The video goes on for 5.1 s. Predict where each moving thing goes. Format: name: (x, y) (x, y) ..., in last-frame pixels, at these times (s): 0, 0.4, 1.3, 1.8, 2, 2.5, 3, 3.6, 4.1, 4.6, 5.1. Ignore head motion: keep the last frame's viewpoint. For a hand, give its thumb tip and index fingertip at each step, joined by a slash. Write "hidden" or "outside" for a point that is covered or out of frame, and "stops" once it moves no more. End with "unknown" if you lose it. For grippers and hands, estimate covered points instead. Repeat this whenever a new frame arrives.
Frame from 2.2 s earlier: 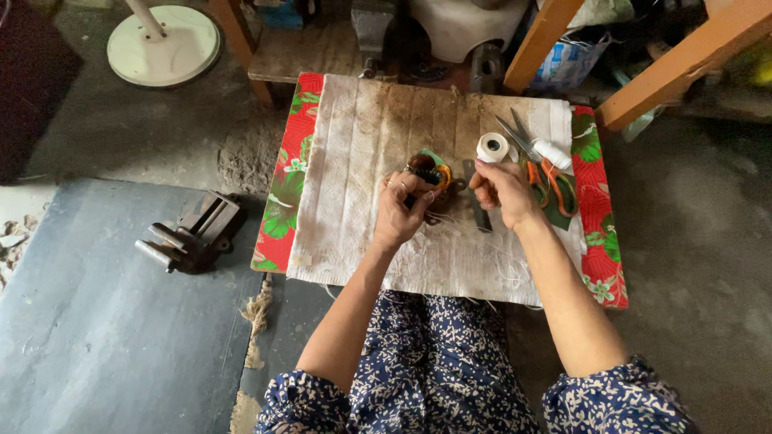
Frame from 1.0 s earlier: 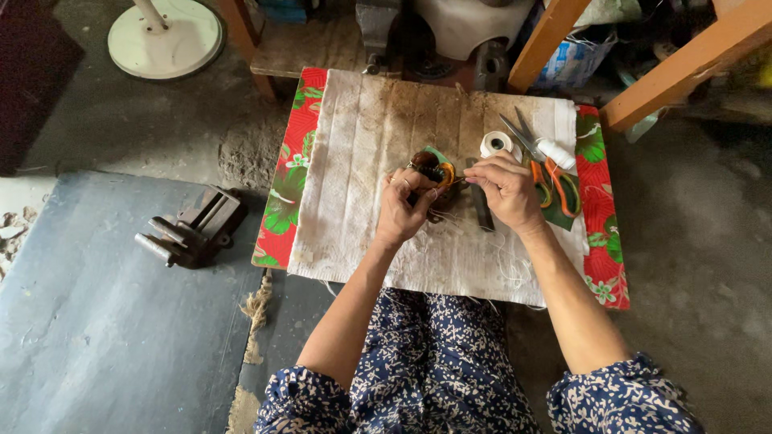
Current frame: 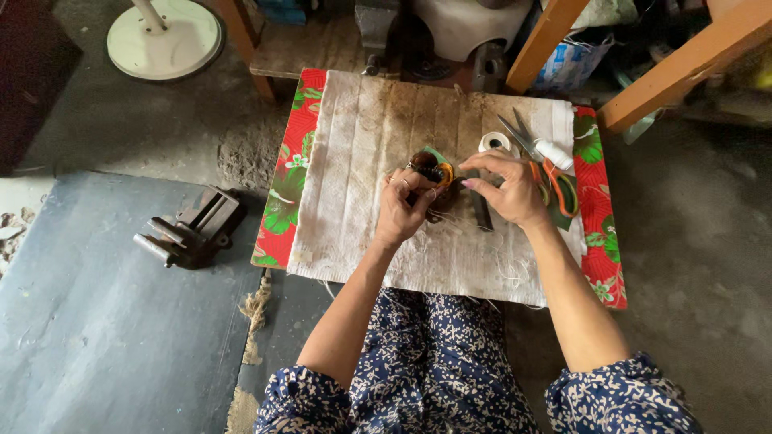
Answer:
length of white string: (457, 181) (463, 179) (460, 180) (446, 184) (453, 191) (447, 208) (442, 210) (439, 206) (435, 199) (445, 205) (446, 206)
right hand: (470, 180)/(469, 167) (473, 175)/(478, 175) (474, 173)/(476, 178) (452, 180)/(455, 184) (472, 173)/(476, 181) (453, 217)/(459, 220) (449, 221)/(452, 222) (446, 214)/(450, 214) (437, 199)/(449, 198) (432, 158)/(433, 169) (419, 149)/(441, 179)

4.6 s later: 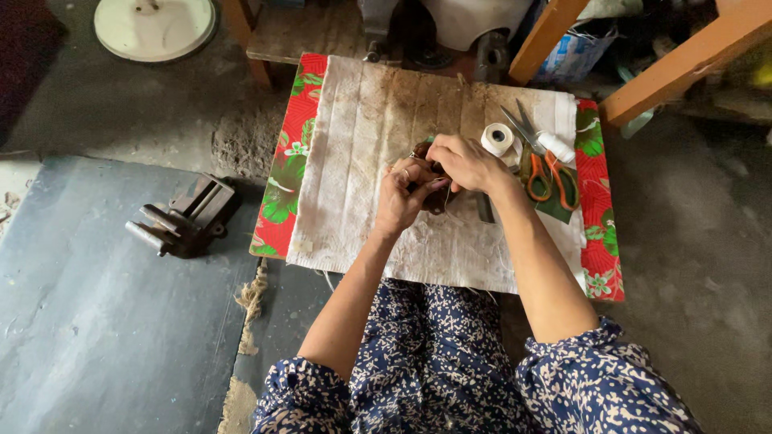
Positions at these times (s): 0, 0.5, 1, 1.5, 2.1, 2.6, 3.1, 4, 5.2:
length of white string: (446, 197) (446, 197) (445, 194) (442, 199) (505, 158) (458, 206) (450, 199) (453, 190) (461, 178)
right hand: (433, 149)/(434, 160) (420, 139)/(442, 170) (440, 167)/(428, 165) (433, 163)/(427, 160) (608, 128)/(615, 127) (471, 181)/(453, 152) (453, 186)/(446, 174) (452, 176)/(454, 171) (472, 159)/(472, 155)

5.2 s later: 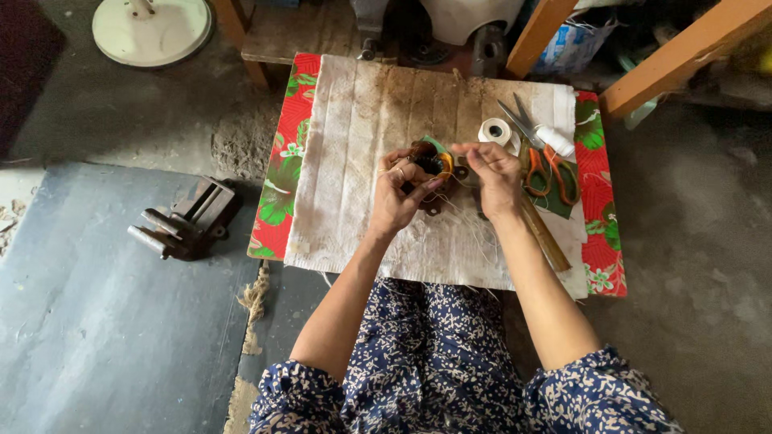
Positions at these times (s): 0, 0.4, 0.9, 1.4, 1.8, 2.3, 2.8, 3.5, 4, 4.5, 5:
length of white string: (456, 176) (451, 186) (501, 162) (451, 172) (470, 166) (475, 178) (516, 163) (476, 167) (470, 185) (461, 174) (457, 173)
right hand: (467, 156)/(467, 152) (455, 184)/(462, 175) (583, 151)/(587, 157) (464, 179)/(477, 163) (499, 162)/(501, 164) (492, 174)/(505, 161) (588, 153)/(588, 160) (499, 163)/(503, 168) (456, 188)/(468, 173) (434, 191)/(441, 192) (446, 183)/(451, 187)

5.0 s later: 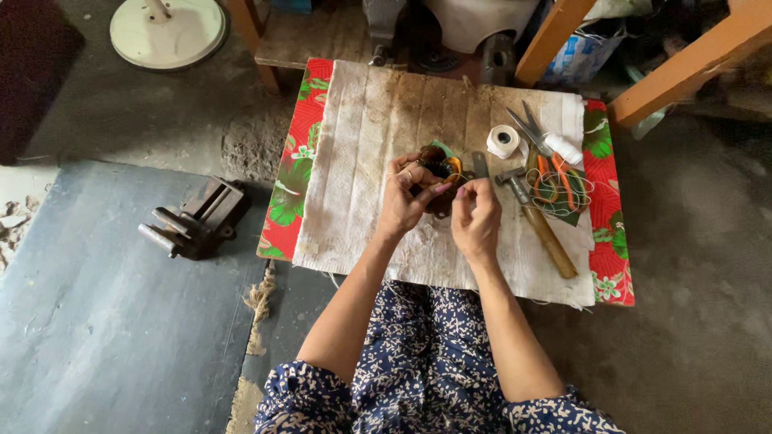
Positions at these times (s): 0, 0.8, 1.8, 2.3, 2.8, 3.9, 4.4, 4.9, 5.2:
length of white string: (468, 178) (474, 184) (468, 180) (458, 177) (449, 205) (508, 194) (508, 198) (509, 191) (498, 245)
right hand: (457, 187)/(462, 191) (443, 194)/(450, 197) (453, 194)/(459, 197) (464, 171)/(473, 171) (450, 221)/(453, 220) (539, 219)/(551, 214) (526, 189)/(530, 190) (531, 198)/(531, 201) (526, 261)/(532, 256)

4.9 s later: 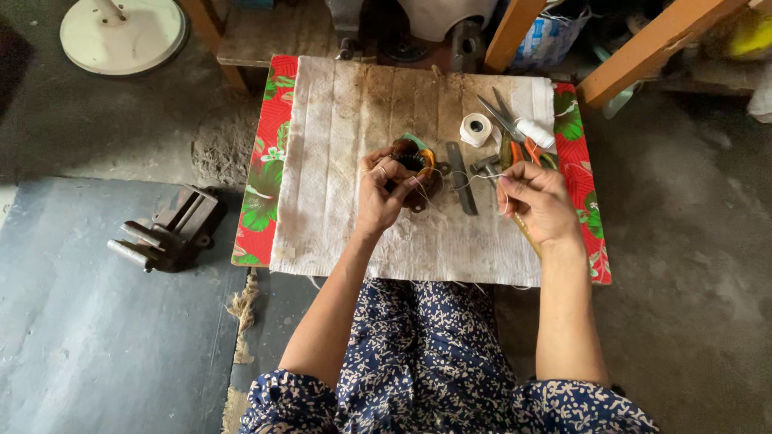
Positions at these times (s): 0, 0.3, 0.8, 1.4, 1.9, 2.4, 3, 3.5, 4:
length of white string: (480, 177) (475, 232) (460, 228) (468, 225) (469, 212) (459, 179) (426, 194) stops
right hand: (502, 182)/(502, 185) (503, 245)/(508, 240) (466, 238)/(485, 230) (472, 229)/(483, 232) (477, 214)/(483, 213) (469, 186)/(467, 184) (434, 201)/(431, 198) (426, 204)/(420, 185) (448, 201)/(440, 195)

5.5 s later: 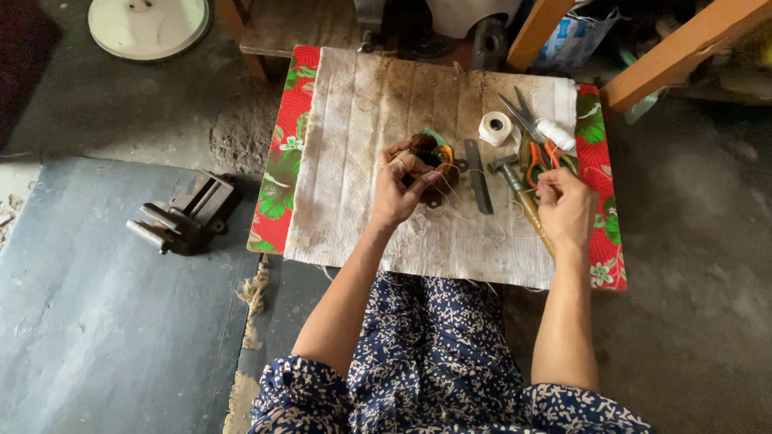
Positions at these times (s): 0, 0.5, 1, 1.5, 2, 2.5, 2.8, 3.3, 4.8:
length of white string: (489, 193) (468, 214) (580, 225) (477, 193) (468, 193) (566, 188) (455, 182) (480, 181) (446, 167)
right hand: (544, 186)/(543, 176) (476, 229)/(481, 222) outside (514, 178)/(519, 158) (481, 197)/(482, 189) (726, 193)/(729, 189) (486, 197)/(496, 173) (517, 197)/(512, 197) (462, 123)/(458, 138)

